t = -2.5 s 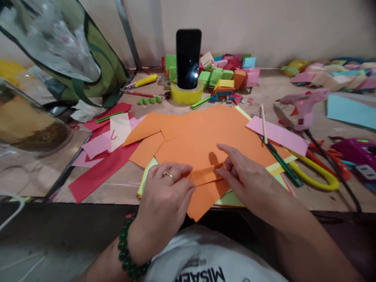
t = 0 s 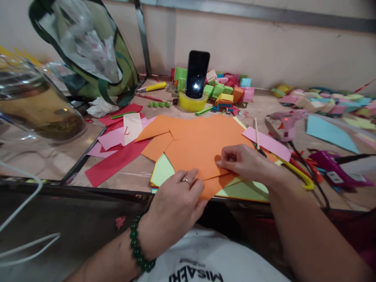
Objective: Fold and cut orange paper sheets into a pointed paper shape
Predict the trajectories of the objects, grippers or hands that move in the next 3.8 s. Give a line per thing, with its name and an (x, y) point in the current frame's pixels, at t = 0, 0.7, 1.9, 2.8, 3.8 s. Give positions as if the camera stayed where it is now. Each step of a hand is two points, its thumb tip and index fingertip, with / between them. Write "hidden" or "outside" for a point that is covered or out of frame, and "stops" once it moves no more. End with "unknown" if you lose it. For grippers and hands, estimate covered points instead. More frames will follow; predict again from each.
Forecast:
left hand: (203, 197)/(203, 185) (206, 205)/(204, 174) (209, 205)/(207, 181) (203, 209)/(206, 181) (203, 207)/(205, 185)
right hand: (218, 162)/(230, 166) (213, 159)/(218, 162) (215, 168)/(217, 169) (221, 174)/(229, 179) (226, 160)/(242, 168)

